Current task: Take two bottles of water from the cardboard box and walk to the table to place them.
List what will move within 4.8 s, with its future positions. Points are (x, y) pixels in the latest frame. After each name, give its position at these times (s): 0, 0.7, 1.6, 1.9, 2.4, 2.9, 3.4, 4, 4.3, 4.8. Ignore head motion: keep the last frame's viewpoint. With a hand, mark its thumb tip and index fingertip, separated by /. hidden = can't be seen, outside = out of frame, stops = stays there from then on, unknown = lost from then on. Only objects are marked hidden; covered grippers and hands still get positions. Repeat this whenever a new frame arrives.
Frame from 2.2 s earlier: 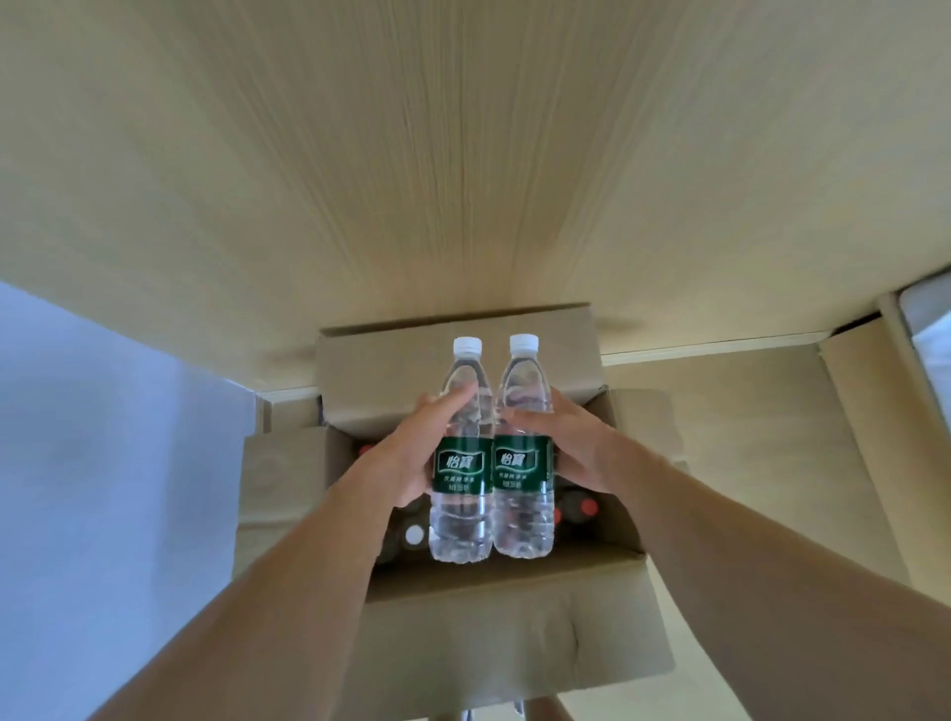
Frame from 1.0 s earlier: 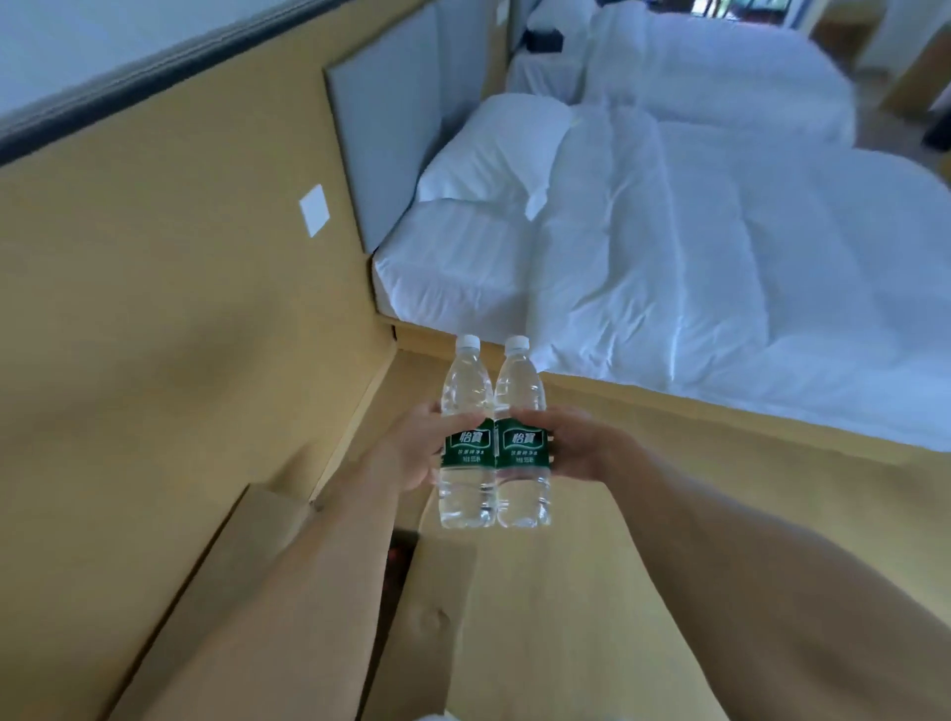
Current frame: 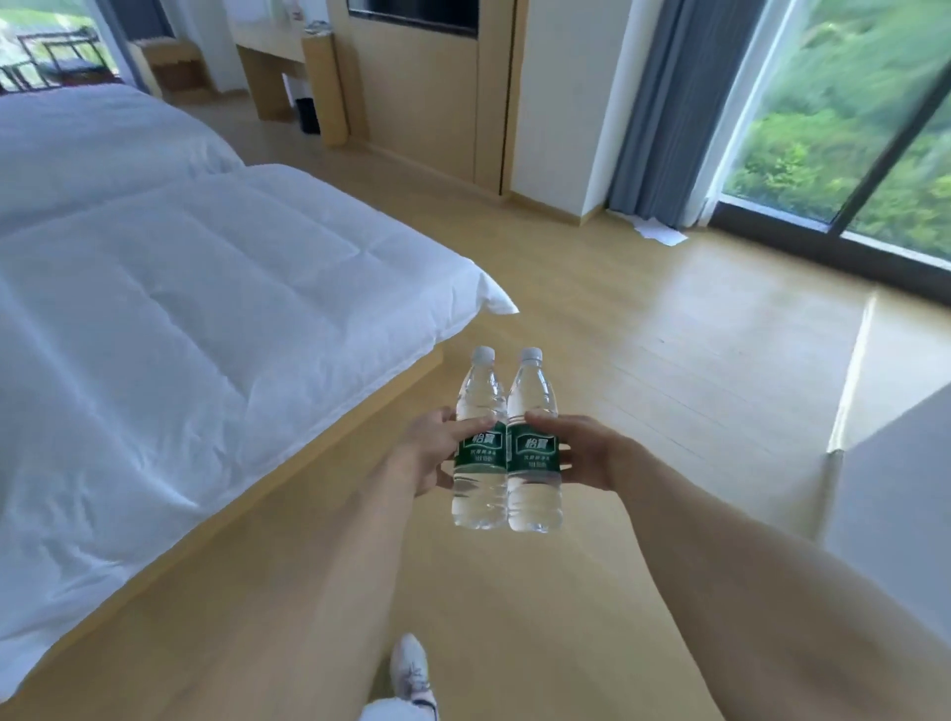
green-label water bottle: (480, 442) (535, 280) (590, 185) (586, 173) (558, 132) (528, 116) (490, 104) (426, 84) (404, 81) (371, 69)
green-label water bottle: (533, 444) (569, 290) (615, 193) (609, 176) (577, 136) (543, 115) (503, 101) (438, 82) (415, 78) (380, 67)
left hand: (501, 423)/(484, 424) (551, 264)/(542, 273) (599, 172)/(598, 179) (594, 159)/(587, 170) (565, 121)/(557, 131) (532, 104)/(524, 117) (491, 93)/(487, 104) (426, 75)/(424, 83) (404, 73)/(401, 80) (370, 60)/(368, 69)
right hand: (521, 421)/(520, 432) (565, 269)/(563, 287) (612, 179)/(609, 195) (605, 164)/(604, 178) (573, 126)/(573, 139) (539, 106)/(538, 119) (498, 94)/(497, 104) (434, 74)/(434, 86) (411, 70)/(411, 81) (375, 60)/(376, 71)

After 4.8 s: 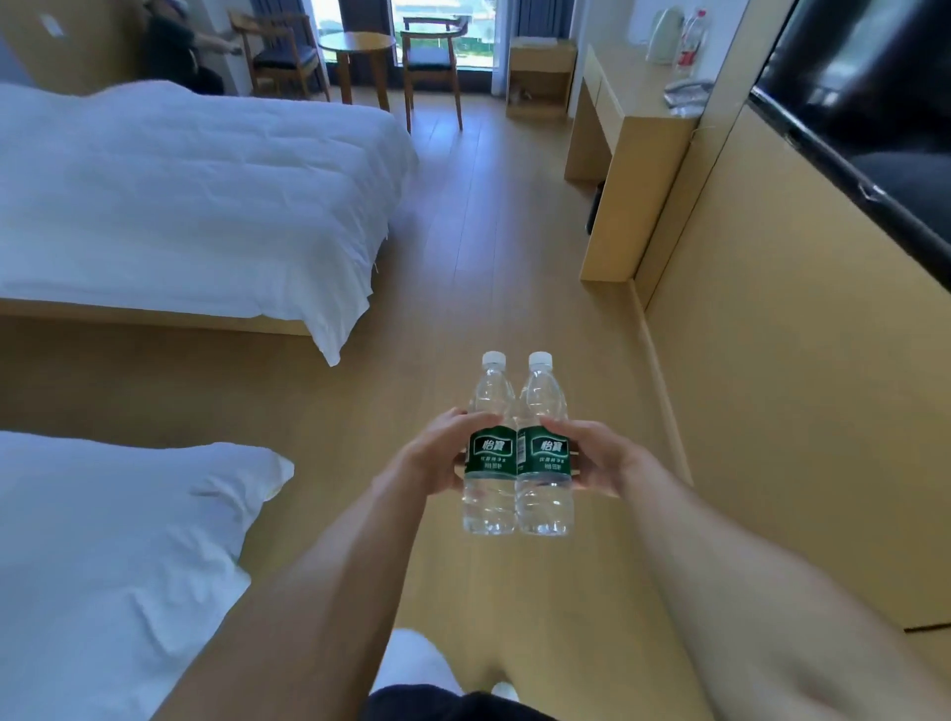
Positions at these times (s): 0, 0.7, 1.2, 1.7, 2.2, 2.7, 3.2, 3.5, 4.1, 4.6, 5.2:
green-label water bottle: (490, 446) (470, 264) (458, 200) (462, 144) (489, 116) (518, 93) (556, 68) (591, 63) (648, 54) (676, 56) (681, 55)
green-label water bottle: (544, 447) (502, 260) (485, 195) (485, 137) (507, 111) (532, 90) (569, 67) (602, 63) (654, 49) (680, 53) (687, 58)
left hand: (507, 422)/(495, 427) (474, 230)/(470, 244) (462, 169)/(462, 183) (468, 113)/(466, 126) (491, 89)/(491, 99) (521, 70)/(522, 77) (560, 46)/(561, 55) (597, 39)/(598, 50) (646, 36)/(654, 40) (669, 44)/(681, 40) (673, 43)/(686, 40)
right hand: (535, 424)/(532, 438) (493, 232)/(494, 254) (477, 168)/(479, 190) (480, 111)/(480, 133) (504, 93)/(503, 103) (531, 73)/(530, 83) (569, 47)/(567, 63) (603, 42)/(603, 61) (653, 35)/(660, 44) (672, 50)/(686, 45) (676, 55)/(693, 52)

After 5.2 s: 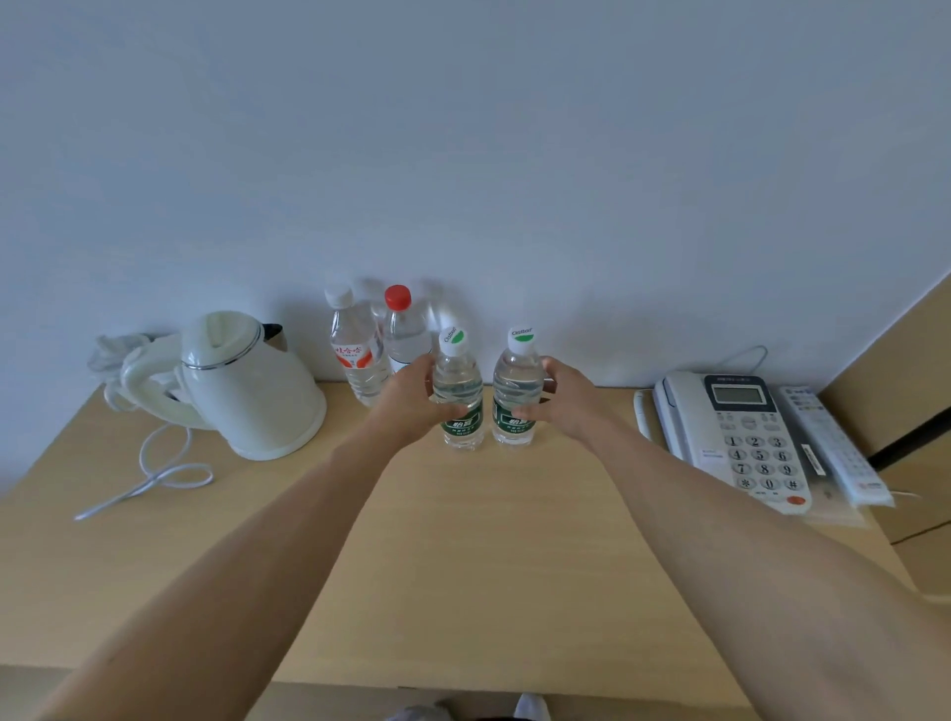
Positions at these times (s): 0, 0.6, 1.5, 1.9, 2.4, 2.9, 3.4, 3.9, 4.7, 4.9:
green-label water bottle: (459, 392) (461, 376) (457, 354) (456, 355) (456, 354) (457, 359) (457, 359) (457, 359) hidden hidden
green-label water bottle: (517, 391) (517, 392) (505, 353) (500, 352) (501, 353) (502, 355) (502, 355) (502, 355) hidden hidden
left hand: (468, 411)/(448, 368) (470, 332)/(457, 305) (463, 309)/(450, 286) (459, 310)/(448, 287) (458, 310)/(449, 275) (454, 340)/(452, 284) (459, 358)/(452, 295) (626, 505)/(632, 438) outside unknown
right hand: (513, 419)/(522, 373) (510, 391)/(532, 355) (500, 347)/(525, 320) (492, 347)/(521, 323) (500, 349)/(523, 320) (504, 358)/(516, 297) (533, 384)/(552, 315) (695, 570)/(742, 523) unknown

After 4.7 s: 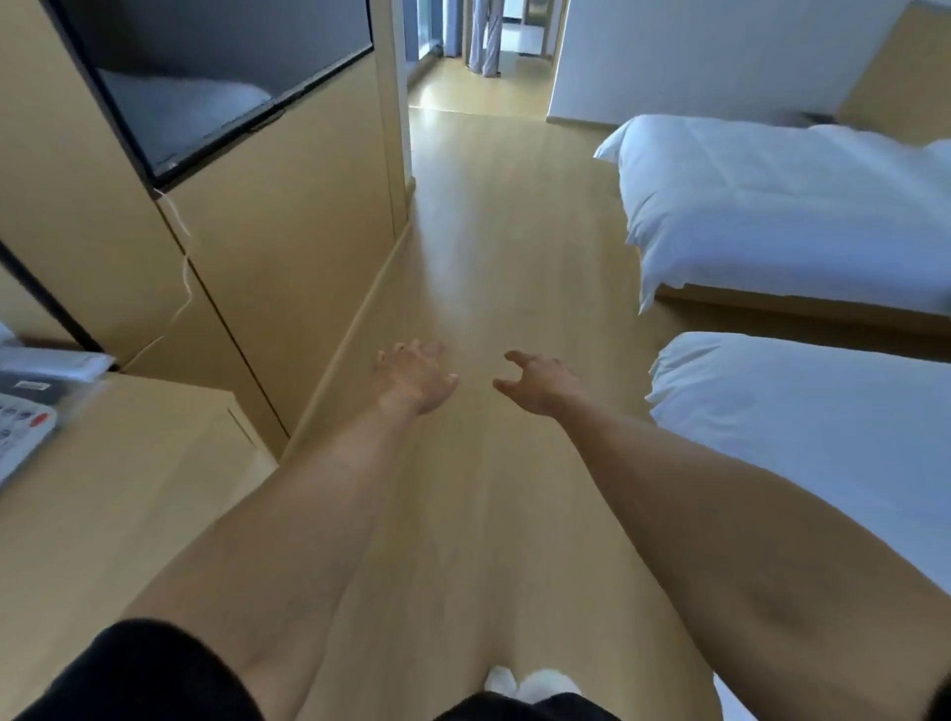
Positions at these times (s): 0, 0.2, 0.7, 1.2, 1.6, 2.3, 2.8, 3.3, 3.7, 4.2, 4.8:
left hand: (456, 373)/(441, 344) (534, 359)/(517, 337) (578, 305)/(568, 286) (553, 219)/(546, 211) (551, 185)/(545, 180) (551, 129)/(544, 127) (549, 94)/(545, 93) (558, 79)/(555, 78) (569, 63)/(564, 62) (571, 54)/(569, 55) (582, 44)/(581, 45)
right hand: (494, 379)/(508, 350) (574, 371)/(587, 352) (609, 318)/(625, 305) (572, 228)/(588, 222) (566, 193)/(579, 190) (567, 138)/(576, 138) (566, 98)/(575, 99) (570, 84)/(579, 85) (577, 66)/(583, 68) (581, 57)/(588, 59) (589, 46)/(596, 49)

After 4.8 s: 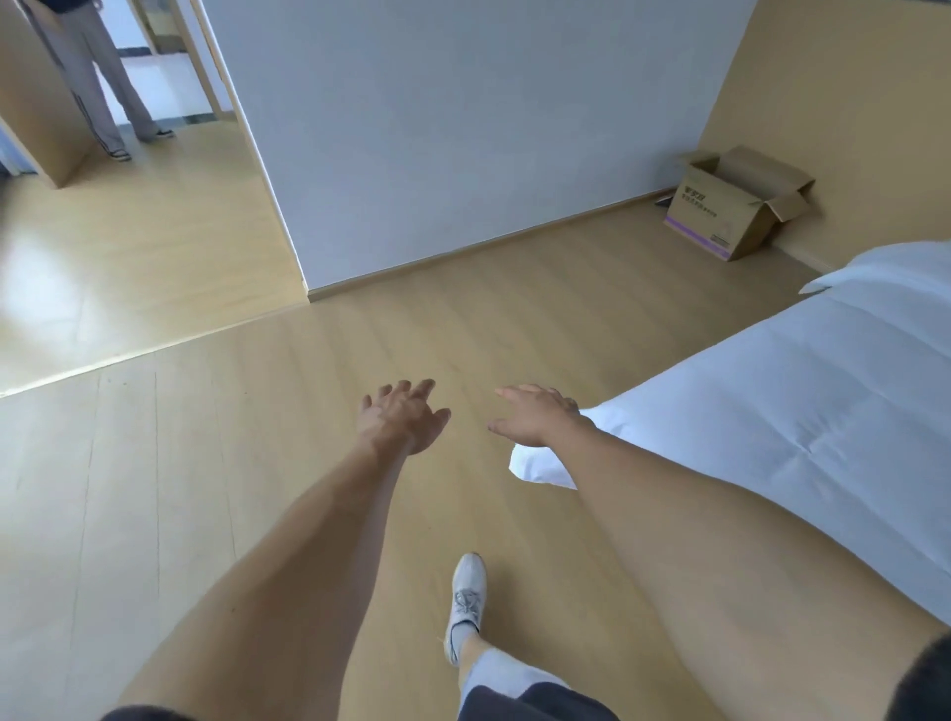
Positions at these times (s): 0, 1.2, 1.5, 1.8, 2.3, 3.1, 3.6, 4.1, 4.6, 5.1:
left hand: (446, 407)/(430, 381) (541, 152)/(542, 149) (592, 142)/(595, 138) (643, 125)/(643, 122) (697, 114)/(698, 112) (737, 88)/(742, 88) (747, 87)/(747, 89) (756, 98)/(757, 101) (747, 128)/(748, 131) (736, 166)/(737, 168)
right hand: (489, 421)/(501, 390) (559, 165)/(576, 164) (602, 154)/(619, 154) (652, 135)/(667, 136) (705, 119)/(721, 120) (750, 91)/(762, 96) (754, 94)/(762, 99) (766, 103)/(776, 110) (759, 132)/(766, 140) (748, 175)/(756, 181)

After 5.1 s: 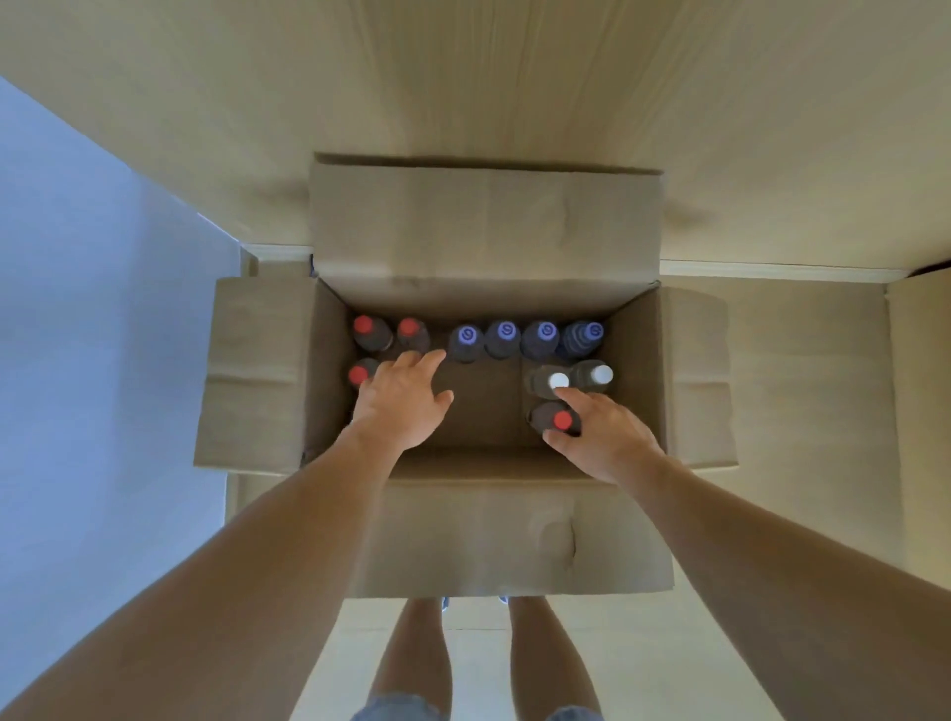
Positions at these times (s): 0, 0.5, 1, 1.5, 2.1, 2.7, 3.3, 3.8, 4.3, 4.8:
white-capped water bottle with red and white label: (417, 418) (417, 418) (417, 418) (417, 418) (424, 416) (439, 415) (451, 406) (480, 403) (483, 364) (478, 348)
white-capped water bottle with red and white label: (548, 382) (548, 382) (548, 382) (548, 382) (548, 382) (541, 380) (527, 389) (523, 386) (528, 363) (538, 351)
left hand: (450, 387)/(441, 346) (427, 390)/(423, 349) (425, 399)/(427, 358) (423, 403)/(423, 371) (413, 420)/(419, 409) (429, 417)/(432, 407) (457, 414)/(457, 384) (476, 413)/(470, 389) (484, 372)/(482, 339) (491, 268)/(499, 306)
right hand: (542, 429)/(557, 384) (472, 426)/(483, 388) (485, 430)/(498, 394) (476, 430)/(488, 394) (497, 417)/(508, 388) (544, 394)/(545, 370) (526, 398)/(516, 369) (524, 402)/(513, 366) (527, 361)/(520, 330) (540, 273)/(532, 295)

